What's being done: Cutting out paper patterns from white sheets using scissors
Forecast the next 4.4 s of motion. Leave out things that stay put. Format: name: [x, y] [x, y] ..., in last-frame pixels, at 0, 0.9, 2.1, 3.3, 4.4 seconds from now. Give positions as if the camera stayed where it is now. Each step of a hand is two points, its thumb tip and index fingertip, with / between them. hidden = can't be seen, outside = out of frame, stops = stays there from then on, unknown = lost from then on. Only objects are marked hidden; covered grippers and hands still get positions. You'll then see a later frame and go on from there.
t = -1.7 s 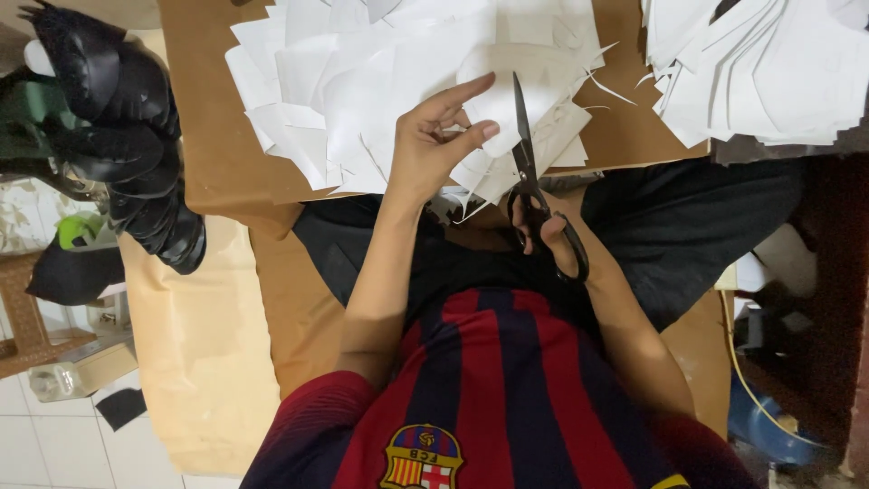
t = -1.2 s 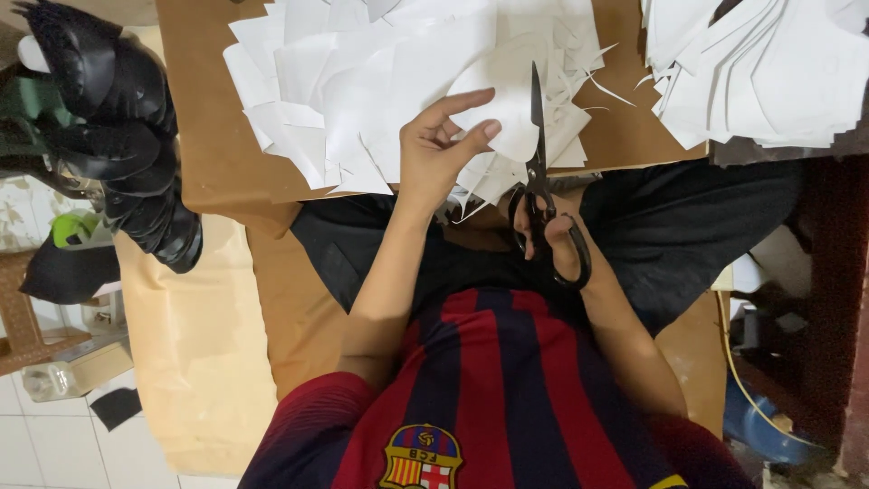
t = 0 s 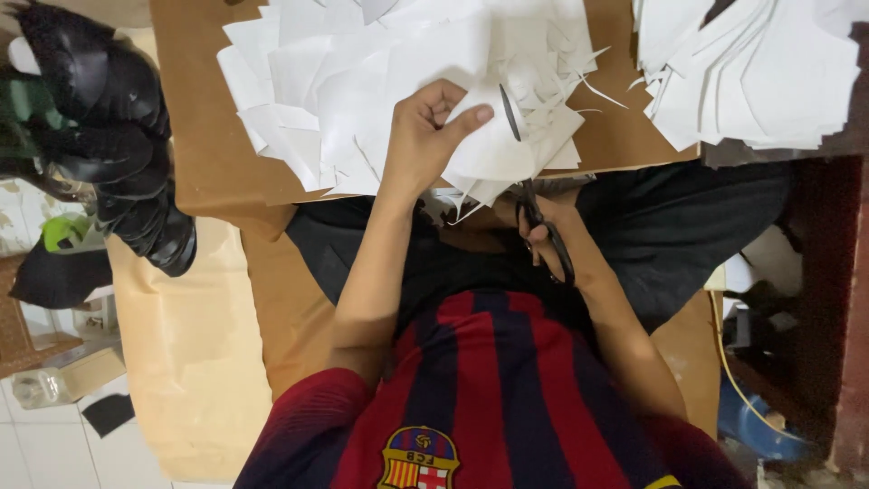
large black scissors: [528, 194] [532, 198] [532, 186] [510, 169] [573, 154]
small rounded white paper piece: [489, 133] [492, 143] [543, 136] [476, 115] hidden
left hand: [490, 110]/[474, 113] [489, 110]/[488, 113] [507, 119]/[520, 127] [468, 135]/[458, 122] [479, 128]/[423, 81]
right hand: [537, 237]/[526, 238] [571, 227]/[509, 235] [524, 192]/[508, 197] [506, 194]/[525, 206] [567, 179]/[581, 173]

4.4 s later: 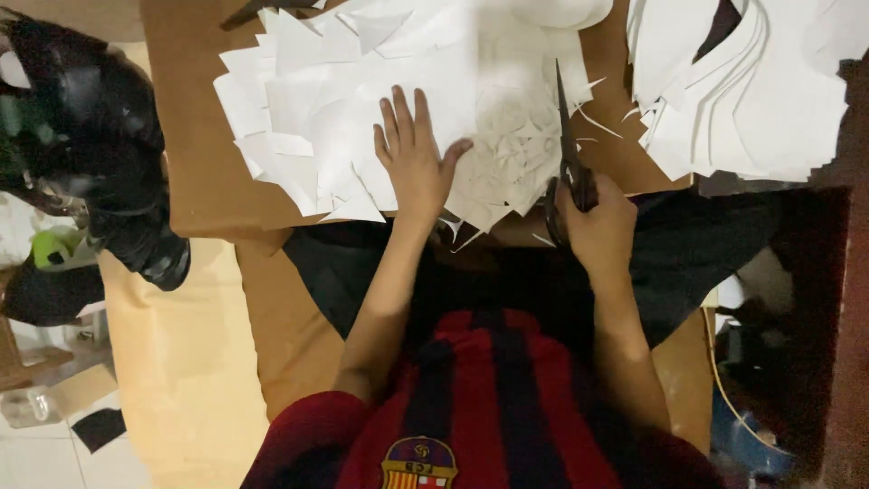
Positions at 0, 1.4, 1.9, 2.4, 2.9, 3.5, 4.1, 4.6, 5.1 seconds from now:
large black scissors: [569, 166] [605, 151] [593, 155] [556, 190] [561, 187] [561, 187] [567, 183] [566, 180] [544, 181]
white sheet with traced pattern: [424, 115] [505, 186] [512, 160] [486, 144] [497, 144] [505, 143] [510, 151] [501, 152] [493, 66]
left hand: [474, 140]/[416, 94] [482, 159]/[475, 129] [516, 183]/[498, 148] [485, 165]/[471, 141] [495, 172]/[478, 144] [510, 178]/[492, 152] [515, 186]/[498, 156] [500, 180]/[490, 146] [516, 154]/[506, 99]
right hand: [562, 191]/[577, 185] [541, 186]/[564, 176] [539, 174]/[571, 176] [555, 224]/[520, 212] [584, 243]/[537, 188] [574, 240]/[517, 207] [579, 233]/[536, 178] [576, 207]/[541, 222] [568, 210]/[525, 232]

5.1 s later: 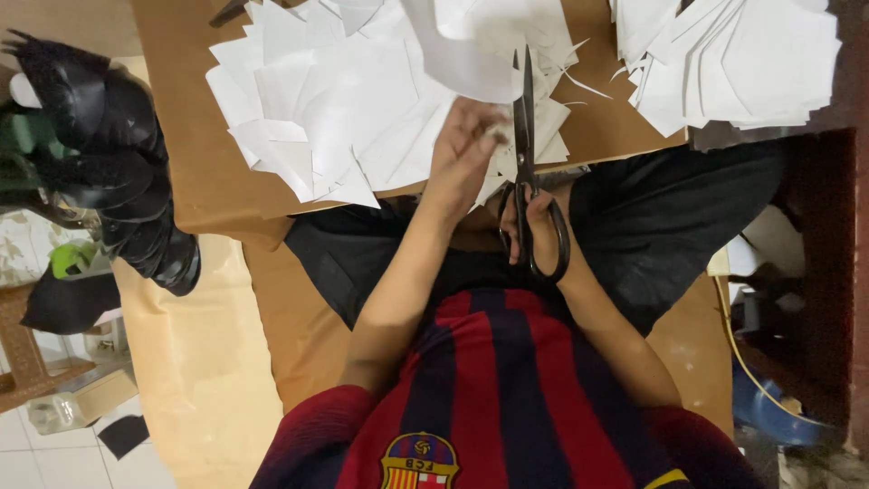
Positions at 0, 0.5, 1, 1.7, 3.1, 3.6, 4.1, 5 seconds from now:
large black scissors: [524, 166] [520, 161] [518, 157] [520, 161] [515, 181] [515, 186] [525, 169] [518, 176]
white sheet with traced pattern: [464, 52] [426, 108] [409, 118] [409, 106] [433, 76] [438, 79] [466, 98] [459, 86]
left hand: [493, 139]/[480, 85] [502, 111]/[458, 98] [509, 118]/[460, 100] [488, 121]/[462, 103] [471, 126]/[454, 106] [474, 125]/[456, 102] [508, 156]/[466, 128] [471, 125]/[455, 100]
right hand: [549, 192]/[510, 219] [510, 187]/[505, 200] [513, 196]/[503, 176] [518, 193]/[497, 205] [505, 210]/[512, 240] [505, 218]/[516, 244] [520, 211]/[497, 190] [523, 224]/[503, 219]

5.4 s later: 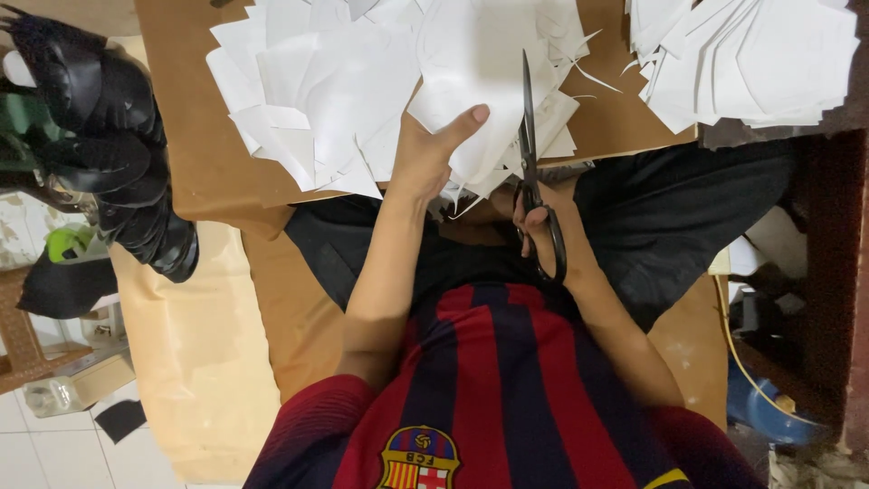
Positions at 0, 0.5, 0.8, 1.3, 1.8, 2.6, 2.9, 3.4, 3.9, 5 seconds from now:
large black scissors: [530, 166] [528, 178] [528, 174] [527, 178] [525, 179] [520, 190] [521, 189] [520, 184] [525, 178] [520, 167]
white sheet with traced pattern: [478, 75] [486, 71] [495, 79] [501, 71] [510, 92] [502, 101] [504, 109] [495, 121] [470, 87] [453, 108]
left hand: [482, 119]/[458, 73] [486, 107]/[420, 26] [493, 119]/[438, 33] [478, 99]/[418, 13] [492, 135]/[478, 70] [480, 143]/[478, 51] [484, 153]/[489, 58] [479, 161]/[496, 72] [417, 94]/[449, 55] [456, 113]/[444, 85]
right hand: [534, 218]/[516, 221] [536, 222]/[516, 231] [534, 220]/[511, 225] [529, 222]/[522, 237] [531, 230]/[504, 214] [515, 229]/[525, 247] [527, 238]/[518, 243] [517, 219]/[522, 238] [523, 212]/[516, 231] [513, 211]/[516, 207]

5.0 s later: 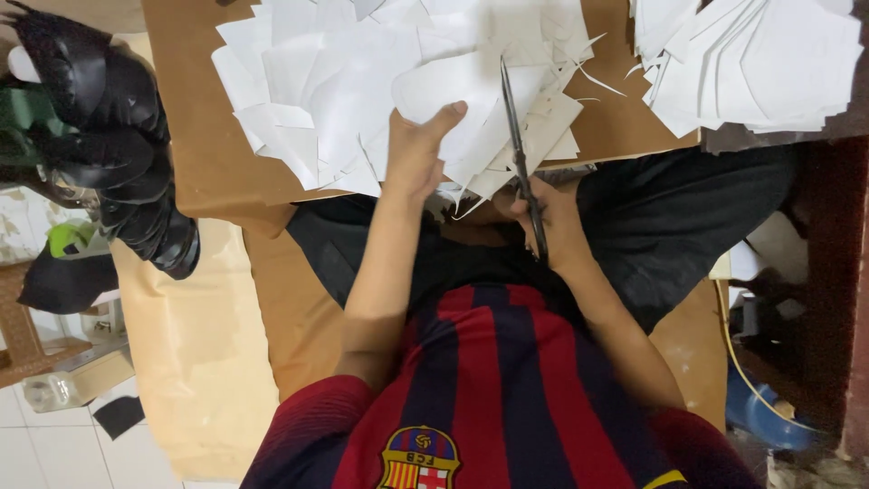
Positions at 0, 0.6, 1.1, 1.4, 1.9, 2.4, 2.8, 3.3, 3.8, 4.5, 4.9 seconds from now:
large black scissors: [521, 167] [528, 164] [526, 171] [522, 173] [521, 174] [522, 172] [523, 173] [526, 168] [586, 130] [523, 191] [519, 179]
white sheet with traced pattern: [455, 109] [468, 121] [460, 112] [454, 85] [453, 73] [476, 90] [476, 92] [482, 98] [500, 160] [492, 62] [511, 64]
left hand: [458, 113]/[446, 85] [475, 136]/[469, 105] [456, 129]/[455, 97] [451, 107]/[448, 81] [451, 92]/[419, 63] [501, 127]/[464, 55] [502, 128]/[466, 56] [510, 132]/[472, 60] [503, 200]/[490, 69] [470, 108]/[445, 39] [490, 125]/[471, 58]
right hand: [514, 211]/[517, 208] [536, 211]/[506, 188] [536, 223]/[518, 217] [526, 221]/[521, 224] [510, 212]/[524, 229] [525, 222]/[507, 208] [528, 221]/[517, 226] [519, 213]/[514, 218] [552, 161]/[551, 158] [520, 230]/[499, 208] [538, 234]/[507, 217]

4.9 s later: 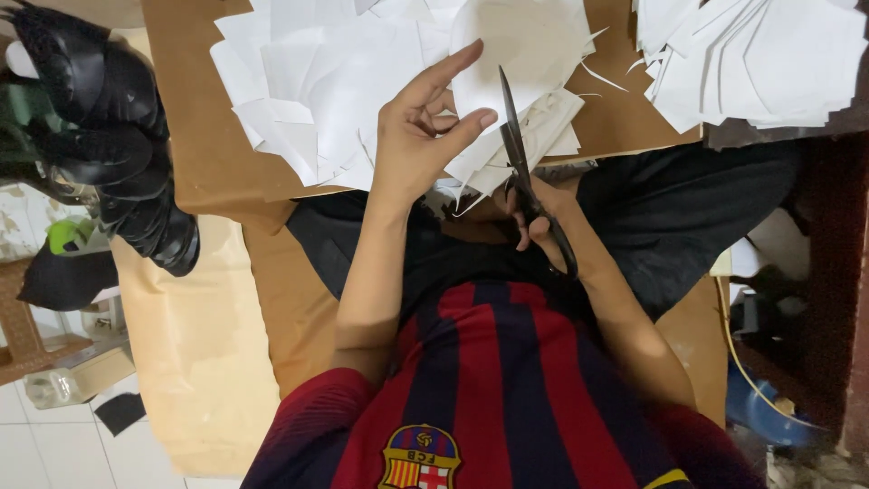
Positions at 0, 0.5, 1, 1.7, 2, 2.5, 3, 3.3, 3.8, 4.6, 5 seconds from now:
white sheet with traced pattern: [513, 57] [512, 56] [510, 61] [496, 65] [504, 86] [494, 96] [493, 98] [480, 112] [490, 125] [493, 134] [496, 149]
left hand: [492, 119]/[473, 50] [492, 116]/[471, 48] [491, 120]/[472, 52] [474, 105]/[460, 72] [486, 117]/[477, 80] [488, 124]/[477, 82] [490, 130]/[475, 88] [486, 114]/[477, 84] [499, 131]/[493, 87] [480, 108]/[469, 86] [491, 117]/[483, 116]
right hand: [540, 229]/[508, 213] [536, 227]/[500, 203] [535, 229]/[506, 203] [547, 222]/[518, 236] [559, 217]/[510, 215] [565, 221]/[517, 220] [539, 222]/[516, 220] [548, 204]/[524, 225] [554, 196]/[507, 211] [544, 199]/[521, 224] [539, 177]/[515, 212]

